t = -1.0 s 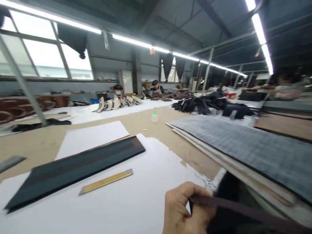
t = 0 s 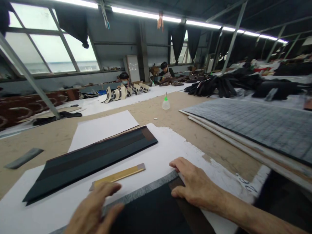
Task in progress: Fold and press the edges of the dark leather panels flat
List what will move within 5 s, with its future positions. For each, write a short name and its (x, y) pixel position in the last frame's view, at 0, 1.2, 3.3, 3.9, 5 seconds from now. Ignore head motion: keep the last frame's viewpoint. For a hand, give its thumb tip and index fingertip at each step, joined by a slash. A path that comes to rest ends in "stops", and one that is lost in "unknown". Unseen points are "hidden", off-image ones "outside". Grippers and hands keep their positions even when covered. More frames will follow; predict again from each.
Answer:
dark leather panel: (134, 218) (154, 200) (162, 208) (154, 212) (81, 230)
flat bamboo pressing tool: (118, 176) (118, 176) (118, 176) (118, 176) (126, 169)
right hand: (178, 190)/(170, 167) (191, 187)/(177, 179) (173, 198)/(165, 179) (181, 198)/(163, 180) (139, 166)/(134, 169)

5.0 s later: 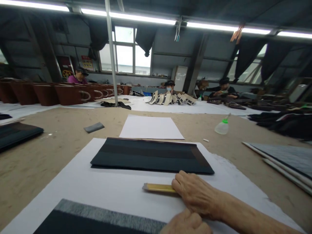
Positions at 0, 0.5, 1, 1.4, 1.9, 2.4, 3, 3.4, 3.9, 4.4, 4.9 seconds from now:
dark leather panel: (115, 224) outside outside outside outside outside outside outside outside outside outside
flat bamboo pressing tool: (172, 189) outside outside outside outside (205, 232) (178, 226) (166, 224) (153, 220) (134, 216) (123, 215)
left hand: outside outside outside outside outside (139, 225)/(161, 233) (133, 227)/outside (111, 223)/(129, 230) (86, 218)/(105, 221) (82, 222)/(98, 226) (53, 223)/(72, 222)
right hand: (187, 194)/(178, 193) outside outside outside/(225, 231) outside/(204, 223) outside/(193, 222) (190, 233)/(173, 218) (178, 231)/(161, 216) (165, 228)/(148, 211) (146, 220)/(132, 208) (137, 221)/(124, 207)

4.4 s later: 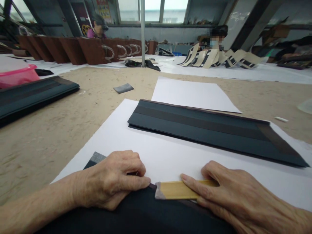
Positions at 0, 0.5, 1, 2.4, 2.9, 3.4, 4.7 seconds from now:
dark leather panel: (173, 218) (156, 208) (134, 201) (103, 194) (96, 189) (91, 185) (145, 228)
flat bamboo pressing tool: (193, 190) (180, 186) (161, 178) (126, 166) (121, 163) (109, 160) (214, 176)
left hand: (134, 179)/(150, 187) (107, 171)/(123, 175) (99, 174)/(114, 175) (78, 163)/(88, 170) unknown
right hand: (202, 196)/(182, 177) (190, 193)/(171, 174) (171, 184)/(155, 168) (130, 172)/(122, 160) (131, 164)/(117, 157) (120, 162)/(106, 155) (204, 198)/(190, 186)

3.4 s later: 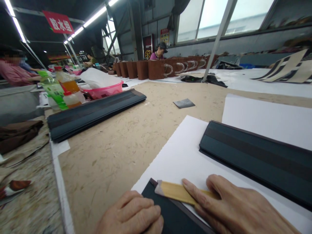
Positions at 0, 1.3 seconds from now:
left hand: outside/(173, 224) outside/(163, 223)

